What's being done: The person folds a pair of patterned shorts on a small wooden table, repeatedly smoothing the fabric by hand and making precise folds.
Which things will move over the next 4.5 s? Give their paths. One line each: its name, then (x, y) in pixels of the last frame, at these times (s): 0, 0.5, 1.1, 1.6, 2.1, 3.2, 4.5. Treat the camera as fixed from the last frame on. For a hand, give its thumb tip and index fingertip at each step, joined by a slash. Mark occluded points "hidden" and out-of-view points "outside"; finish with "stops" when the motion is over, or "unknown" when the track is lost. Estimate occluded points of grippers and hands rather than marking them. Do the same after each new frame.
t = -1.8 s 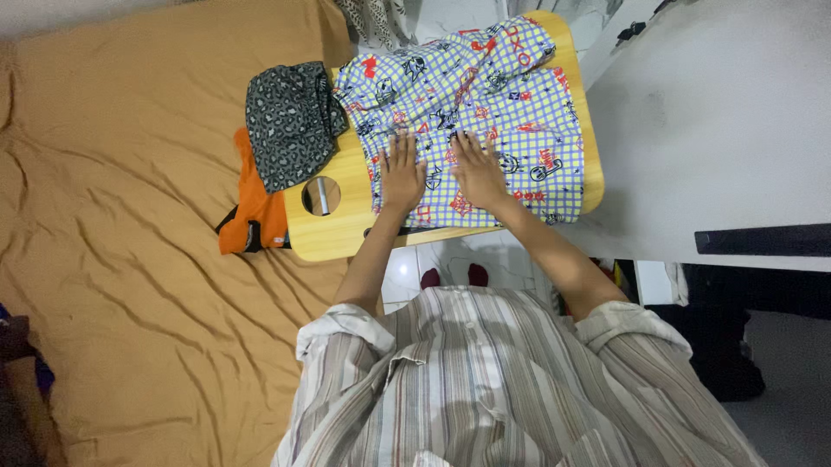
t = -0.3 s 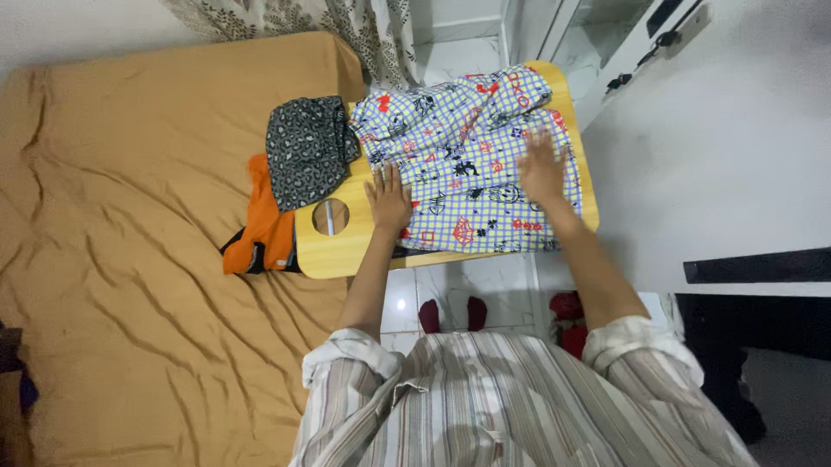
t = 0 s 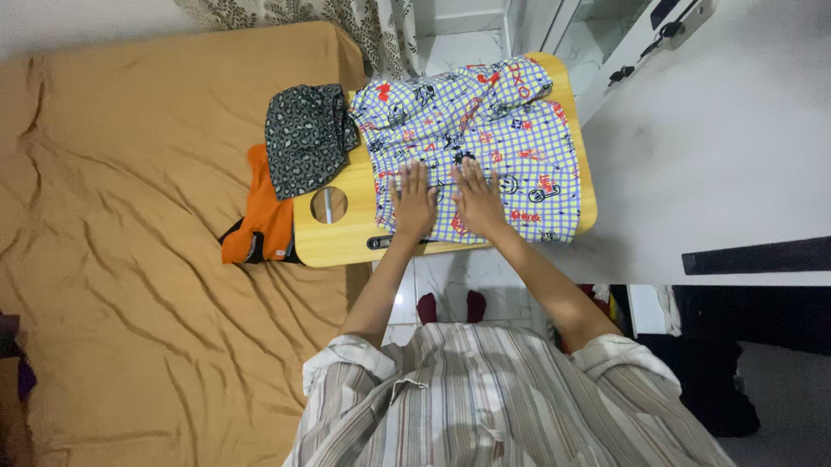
blue and yellow checked patterned shorts: (464, 145) (464, 145) (460, 157) (457, 157) (455, 161) (449, 150) (449, 150)
left hand: (431, 189)/(420, 164) (395, 199)/(381, 177) (382, 221)/(376, 218) (364, 220)/(366, 217) (424, 209)/(430, 195) (392, 173)/(385, 152) (383, 170)/(374, 148)
right hand: (459, 191)/(461, 163) (535, 187)/(544, 161) (560, 233)/(566, 235) (571, 229)/(570, 231) (471, 206)/(466, 191) (455, 177)/(452, 153) (450, 163)/(448, 139)

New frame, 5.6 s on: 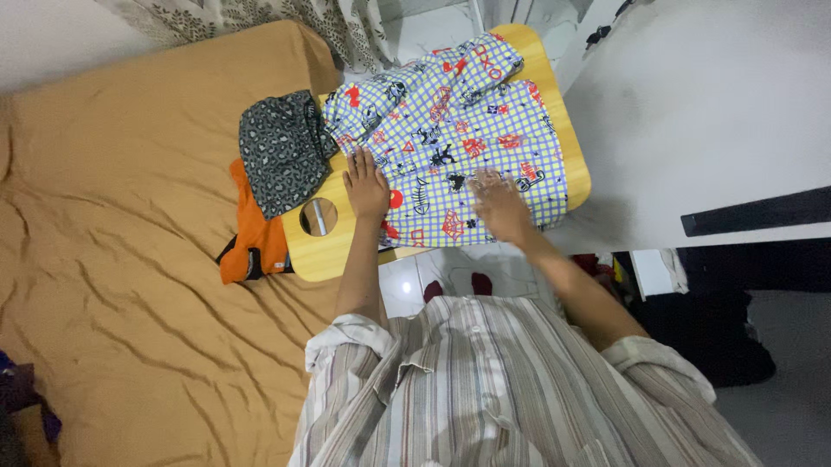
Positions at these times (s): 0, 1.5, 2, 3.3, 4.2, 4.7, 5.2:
blue and yellow checked patterned shorts: (444, 140) (441, 180) (440, 171) (452, 181) (452, 169) stops
left hand: (378, 169)/(364, 148) (361, 263)/(348, 266) (371, 208)/(363, 214) (353, 180)/(344, 186) (381, 179)/(357, 171) (384, 175)/(375, 153) (411, 186)/(400, 161)
right hand: (473, 207)/(469, 181) (578, 254)/(579, 255) (534, 174)/(540, 169) (551, 125)/(555, 134) (465, 113)/(457, 95) (461, 129)/(456, 104) (436, 173)/(432, 143)

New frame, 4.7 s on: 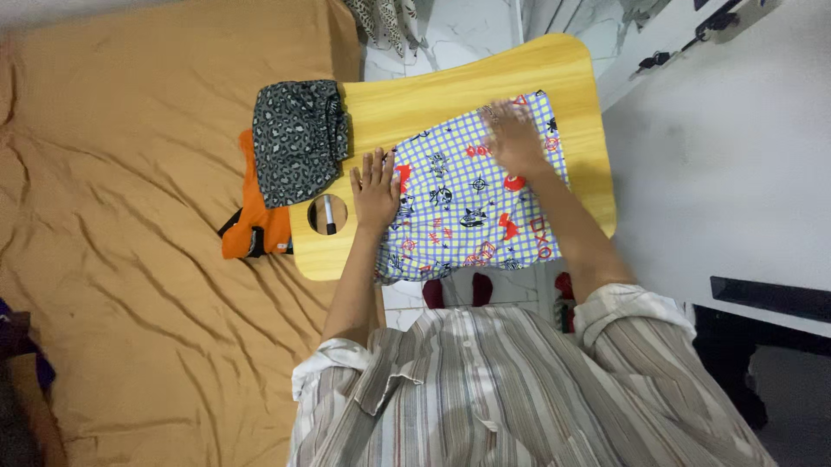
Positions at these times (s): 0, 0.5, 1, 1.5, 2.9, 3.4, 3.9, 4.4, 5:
left hand: (397, 179)/(390, 153) (424, 195)/(415, 167) (393, 197)/(383, 172) (390, 196)/(380, 170) (385, 186)/(376, 159) (388, 181)/(379, 156) (387, 181)/(378, 155) (386, 177)/(378, 150) (387, 171)/(378, 143)
right hand: (484, 138)/(482, 110) (453, 184)/(452, 152) (537, 162)/(548, 130) (557, 166)/(568, 166) (512, 153)/(523, 119) (445, 162)/(434, 139) (480, 131)/(484, 104) (482, 169)/(482, 141) (514, 204)/(520, 176)

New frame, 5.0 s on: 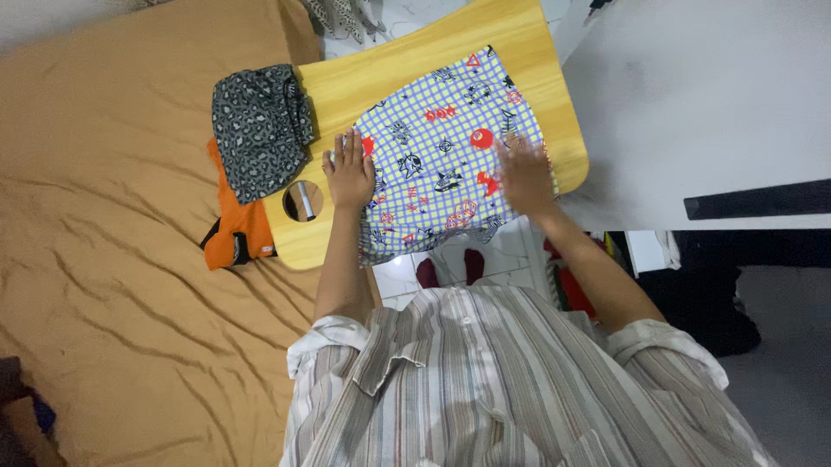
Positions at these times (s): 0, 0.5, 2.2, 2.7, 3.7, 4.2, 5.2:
blue and yellow checked patterned shorts: (444, 161) (441, 164) outside (443, 117) (438, 115) (450, 105) (450, 105)
left hand: (367, 159)/(354, 132) (348, 191)/(317, 173) (230, 26)/outside (348, 202)/(358, 189) (415, 136)/(407, 105) (386, 144)/(373, 115) (387, 149)/(375, 121)
right hand: (498, 172)/(499, 142) (527, 137)/(533, 116) outside (571, 125)/(560, 126) (450, 111)/(443, 87) (519, 92)/(525, 56) (481, 74)/(488, 40)

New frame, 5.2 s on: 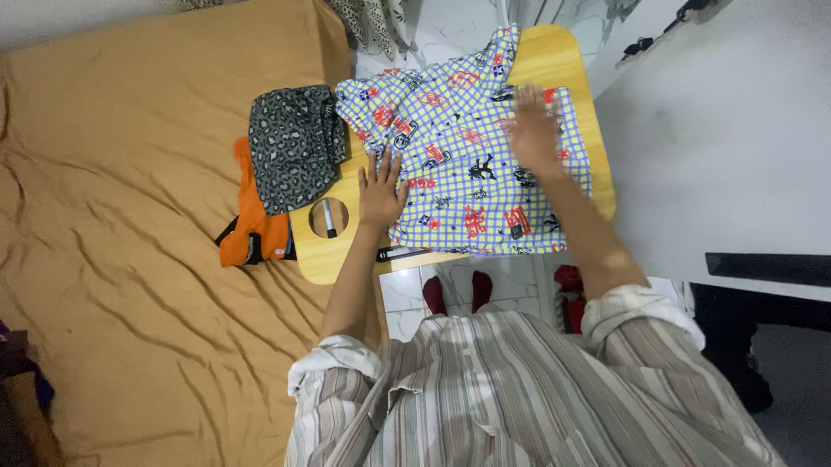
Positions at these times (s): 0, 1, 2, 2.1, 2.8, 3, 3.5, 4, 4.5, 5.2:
blue and yellow checked patterned shorts: (465, 148) (465, 148) (465, 148) (465, 148) (465, 148) (465, 148) (465, 148) (465, 148) (464, 146) (455, 197)
left hand: (406, 182)/(397, 153) (443, 207)/(437, 178) (415, 188)/(406, 163) (409, 189)/(401, 163) (413, 191)/(403, 164) (412, 191)/(403, 164) (410, 193)/(402, 166) (405, 192)/(397, 165) (391, 191)/(359, 166) (378, 268)/(375, 258)
right hand: (507, 120)/(518, 88) (487, 206)/(495, 171) (453, 202)/(448, 175) (479, 193)/(472, 168) (453, 180)/(443, 151) (453, 168)/(440, 145) (542, 108)/(551, 77) (512, 163)/(520, 131) (558, 154)/(579, 138) (558, 312)/(557, 308)

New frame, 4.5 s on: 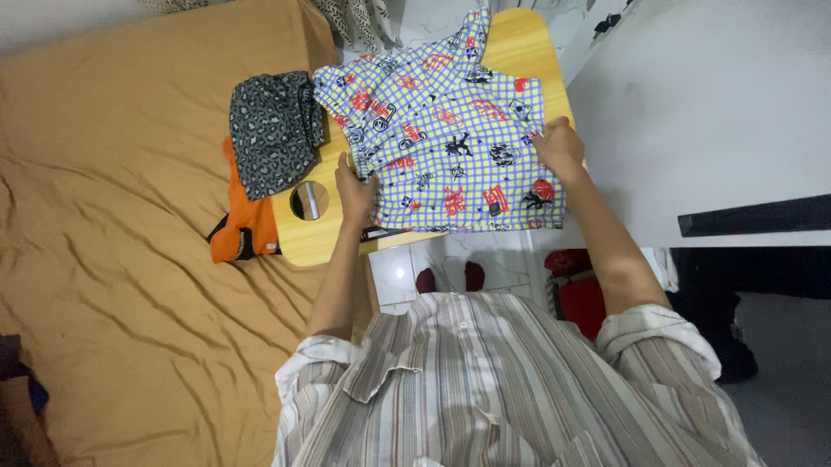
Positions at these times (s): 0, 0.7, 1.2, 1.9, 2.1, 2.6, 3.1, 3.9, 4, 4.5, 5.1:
blue and yellow checked patterned shorts: (444, 130) (439, 183) (439, 164) (450, 172) stops
left hand: (373, 176)/(341, 152) (364, 254)/(361, 245) (364, 197)/(358, 203) (372, 203)/(359, 179) (425, 186)/(421, 160) (387, 173)/(370, 147) (388, 157)/(383, 133) stops
right hand: (537, 135)/(556, 118) (542, 290)/(543, 287) (539, 128)/(539, 129) (545, 162)/(548, 151) (429, 188)/(423, 163) (499, 142)/(510, 109) (424, 162)/(408, 139) (413, 128)/(401, 104) (433, 114)/(429, 86) (413, 176)/(409, 145) (508, 156)/(512, 126)

